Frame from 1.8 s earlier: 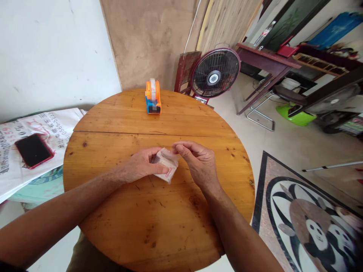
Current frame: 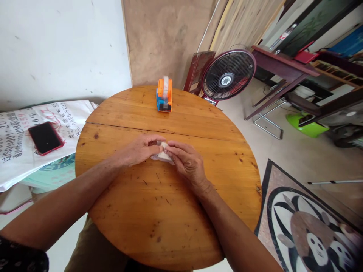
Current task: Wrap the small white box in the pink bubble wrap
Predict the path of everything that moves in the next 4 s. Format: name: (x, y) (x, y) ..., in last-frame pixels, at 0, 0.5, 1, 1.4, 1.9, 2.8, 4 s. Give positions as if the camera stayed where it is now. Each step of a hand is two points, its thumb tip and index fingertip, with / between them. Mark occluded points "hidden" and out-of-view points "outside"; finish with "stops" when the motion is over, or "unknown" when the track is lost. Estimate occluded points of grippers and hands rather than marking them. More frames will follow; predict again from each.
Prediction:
small white box in bubble wrap: (163, 153) (164, 152) (166, 153) (166, 155) (170, 151) stops
left hand: (165, 148)/(168, 145) (165, 148)/(167, 142) (165, 150)/(167, 145) (157, 159)/(164, 135) (162, 158)/(167, 132) (163, 159)/(166, 129) (165, 150)/(167, 145)
right hand: (169, 152)/(162, 150) (176, 151)/(170, 146) (166, 162)/(169, 136) (167, 169)/(172, 137) (174, 160)/(175, 136) (172, 162)/(178, 133) (179, 158)/(173, 144)

